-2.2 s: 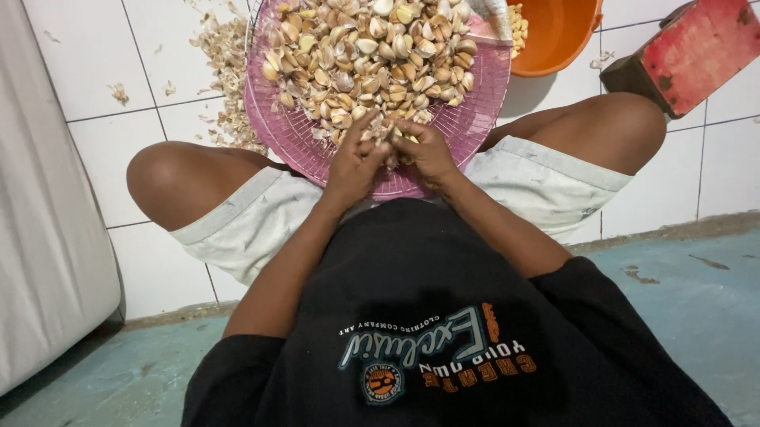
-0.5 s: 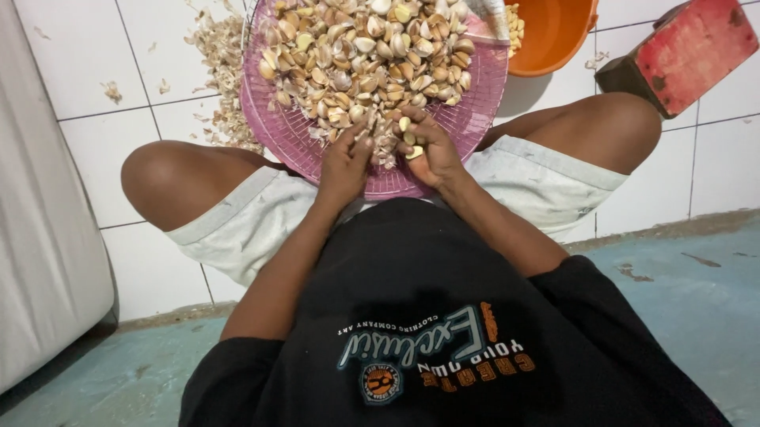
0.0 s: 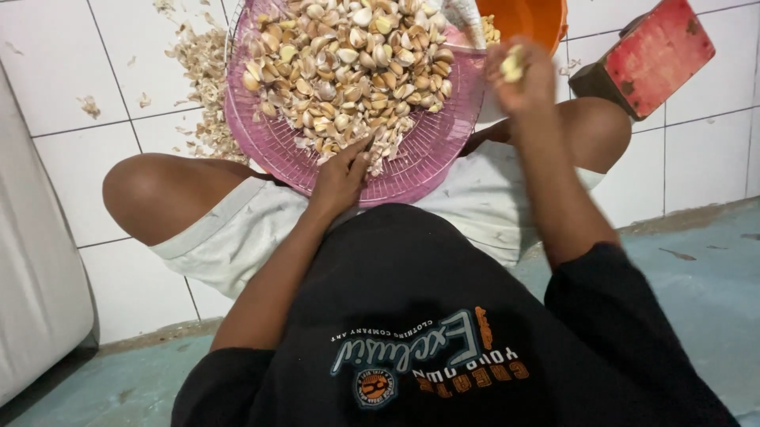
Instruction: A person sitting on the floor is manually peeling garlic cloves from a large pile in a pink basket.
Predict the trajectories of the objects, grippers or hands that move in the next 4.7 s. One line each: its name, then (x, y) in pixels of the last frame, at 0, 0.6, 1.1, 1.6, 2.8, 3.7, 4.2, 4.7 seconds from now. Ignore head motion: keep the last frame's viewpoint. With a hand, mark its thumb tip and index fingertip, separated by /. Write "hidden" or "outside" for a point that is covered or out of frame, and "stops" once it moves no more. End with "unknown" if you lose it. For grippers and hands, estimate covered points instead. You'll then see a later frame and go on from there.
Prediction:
small green-handled knife: (360, 152) (340, 130) (366, 156) (366, 156) (365, 149) (363, 151) (361, 147) (360, 146)
left hand: (365, 152)/(369, 134) (341, 138)/(342, 123) (377, 160)/(380, 133) (379, 158)/(381, 134) (376, 157)/(376, 132) (370, 149)/(375, 132) (363, 149)/(371, 130) (358, 147)/(368, 132)
right hand: (508, 50)/(515, 48) (386, 131)/(383, 127) (391, 140)/(390, 120) (388, 139)/(387, 133) (381, 144)/(381, 134) (378, 145)/(378, 135) (383, 150)/(376, 131) (392, 142)/(380, 122)

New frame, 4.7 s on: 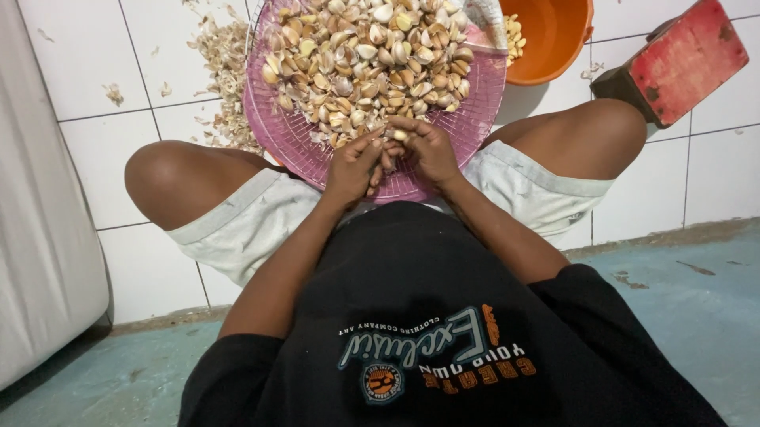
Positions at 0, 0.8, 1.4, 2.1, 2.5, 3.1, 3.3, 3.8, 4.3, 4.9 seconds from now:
small green-handled knife: (375, 141) (371, 144) (363, 135) (368, 139) (383, 144) (380, 146) (379, 143) (376, 133) (369, 125) (390, 141)
garlic clove: hidden hidden hidden (403, 122) (399, 125) (396, 134) (390, 142) (391, 140) (391, 140) (400, 129)
left hand: (373, 142)/(384, 128) (378, 149)/(381, 137) (375, 144)/(371, 115) (378, 147)/(374, 122) (390, 156)/(389, 118) (387, 147)/(391, 118) (386, 145)/(389, 120) (378, 142)/(381, 119) (371, 134)/(372, 110) (392, 152)/(395, 125)
right hand: (407, 139)/(397, 118) (431, 116)/(423, 102) (392, 147)/(397, 129) (398, 131)/(394, 117) (403, 123)/(396, 116) (398, 128)/(395, 129) (398, 129)/(397, 130) (397, 125)/(390, 129) (394, 135)/(385, 124) (405, 127)/(397, 123)

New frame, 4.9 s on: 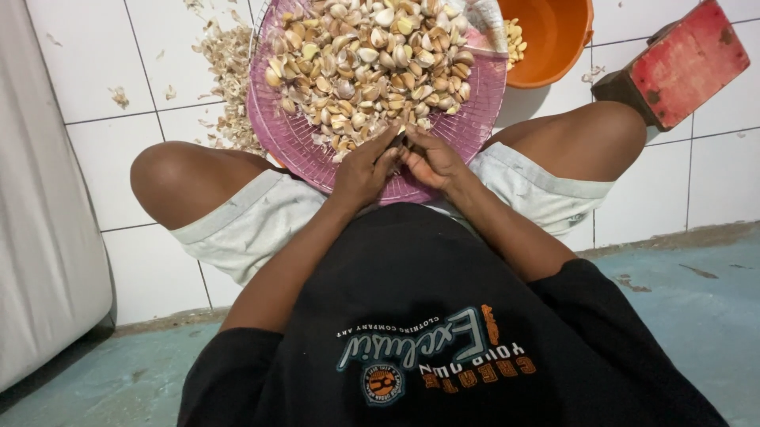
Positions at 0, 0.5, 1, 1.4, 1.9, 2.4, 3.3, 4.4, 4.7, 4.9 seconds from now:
small green-handled knife: (392, 144) (386, 138) (380, 139) (380, 140) (383, 142) (378, 140) (364, 133) (387, 144) (389, 141) (383, 145)
garlic clove: (401, 132) (399, 133) (398, 135) (399, 135) (402, 136) (396, 146) (389, 151) hidden hidden hidden
left hand: (393, 154)/(397, 128) (387, 147)/(391, 124) (386, 143)/(389, 122) (387, 144)/(390, 125) (393, 150)/(393, 121) (394, 154)/(386, 151) (375, 142)/(380, 146) (394, 151)/(397, 121) stops
right hand: (406, 130)/(399, 126) (401, 134)/(393, 117) (397, 143)/(392, 113) (397, 141)/(394, 112) (400, 150)/(397, 116) (386, 156)/(389, 125) (391, 158)/(388, 147) (401, 127)/(404, 129) stops

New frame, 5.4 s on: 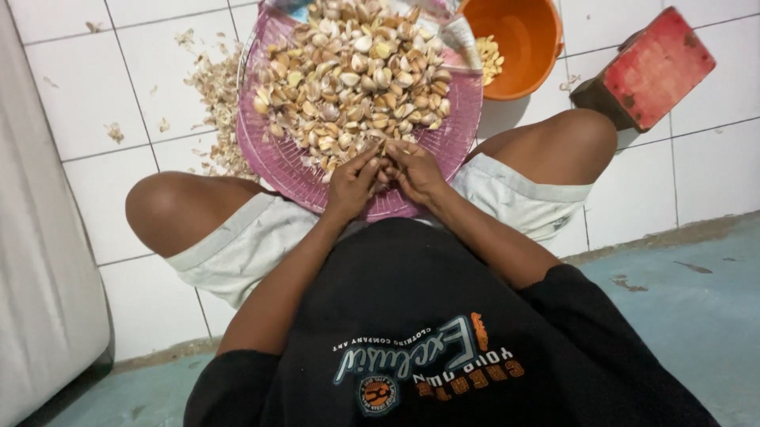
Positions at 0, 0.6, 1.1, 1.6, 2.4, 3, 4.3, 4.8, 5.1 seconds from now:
small green-handled knife: (369, 160) (357, 160) (380, 166) (369, 157) (364, 167) (360, 162) (357, 179) stops
left hand: (373, 160)/(379, 146) (362, 155)/(364, 137) (386, 173)/(386, 147) (375, 158)/(379, 133) (374, 167)/(378, 144) (361, 158)/(367, 144) (359, 165)/(365, 147) stops
right hand: (388, 147)/(388, 146) (375, 154)/(374, 143) (384, 143)/(386, 142) (383, 144)/(385, 139) (376, 155)/(379, 142) (379, 142)/(381, 140) (372, 151)/(367, 139) (376, 139)/(377, 155) (374, 138)/(375, 151)

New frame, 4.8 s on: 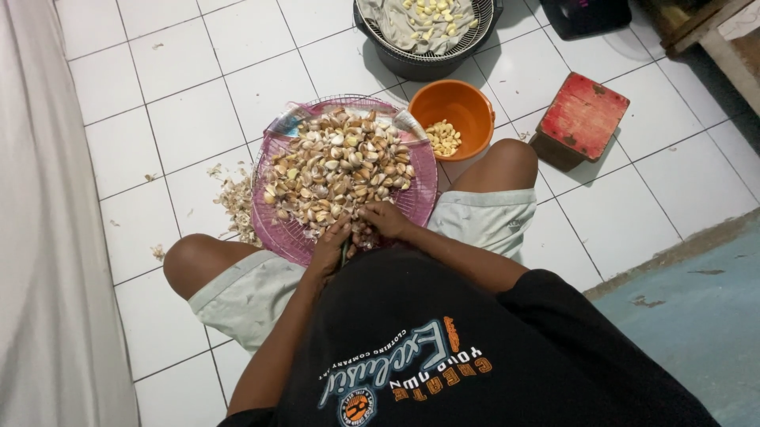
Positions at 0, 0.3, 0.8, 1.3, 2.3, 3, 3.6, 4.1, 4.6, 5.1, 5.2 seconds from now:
small green-handled knife: (346, 243) (346, 242) (347, 238) (348, 229) stops
garlic clove: hidden hidden (375, 195) (363, 212) stops
right hand: (360, 206)/(364, 218) (359, 205)/(362, 216) (374, 190)/(371, 192) (367, 209)/(359, 204) (361, 215)/(356, 204) stops

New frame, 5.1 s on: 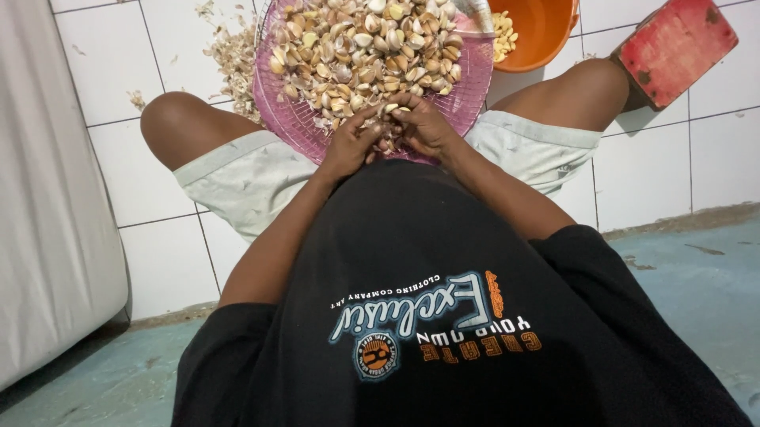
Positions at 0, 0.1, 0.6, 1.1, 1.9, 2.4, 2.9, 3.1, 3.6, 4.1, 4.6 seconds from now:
small green-handled knife: (369, 121) (369, 121) (364, 133) (342, 113) (326, 109) (364, 129) (361, 125) (362, 121) (355, 120) (374, 124) (383, 125)
garlic clove: (391, 108) (391, 108) (424, 87) (489, 19) hidden hidden hidden hidden hidden hidden hidden
garlic clove: hidden hidden hidden hidden hidden (381, 125) (379, 120) (380, 118) (387, 117) (391, 107) (395, 121)
left hand: (379, 128)/(380, 104) (373, 124)/(376, 102) (382, 132)/(374, 139) (360, 110)/(352, 98) (341, 106)/(336, 100) (383, 132)/(377, 116) (380, 123)/(372, 122) (380, 122)/(370, 126) (371, 120)/(364, 121) (387, 129)/(384, 108) (387, 133)/(386, 114)
right hand: (391, 113)/(390, 99) (390, 113)/(390, 99) (434, 89)/(421, 75) (491, 3)/outside (383, 146)/(370, 135) (379, 121)/(382, 113) (378, 119)/(377, 113) (384, 118)/(378, 105) (384, 123)/(380, 102) (396, 112)/(392, 99) (397, 111)/(392, 107)

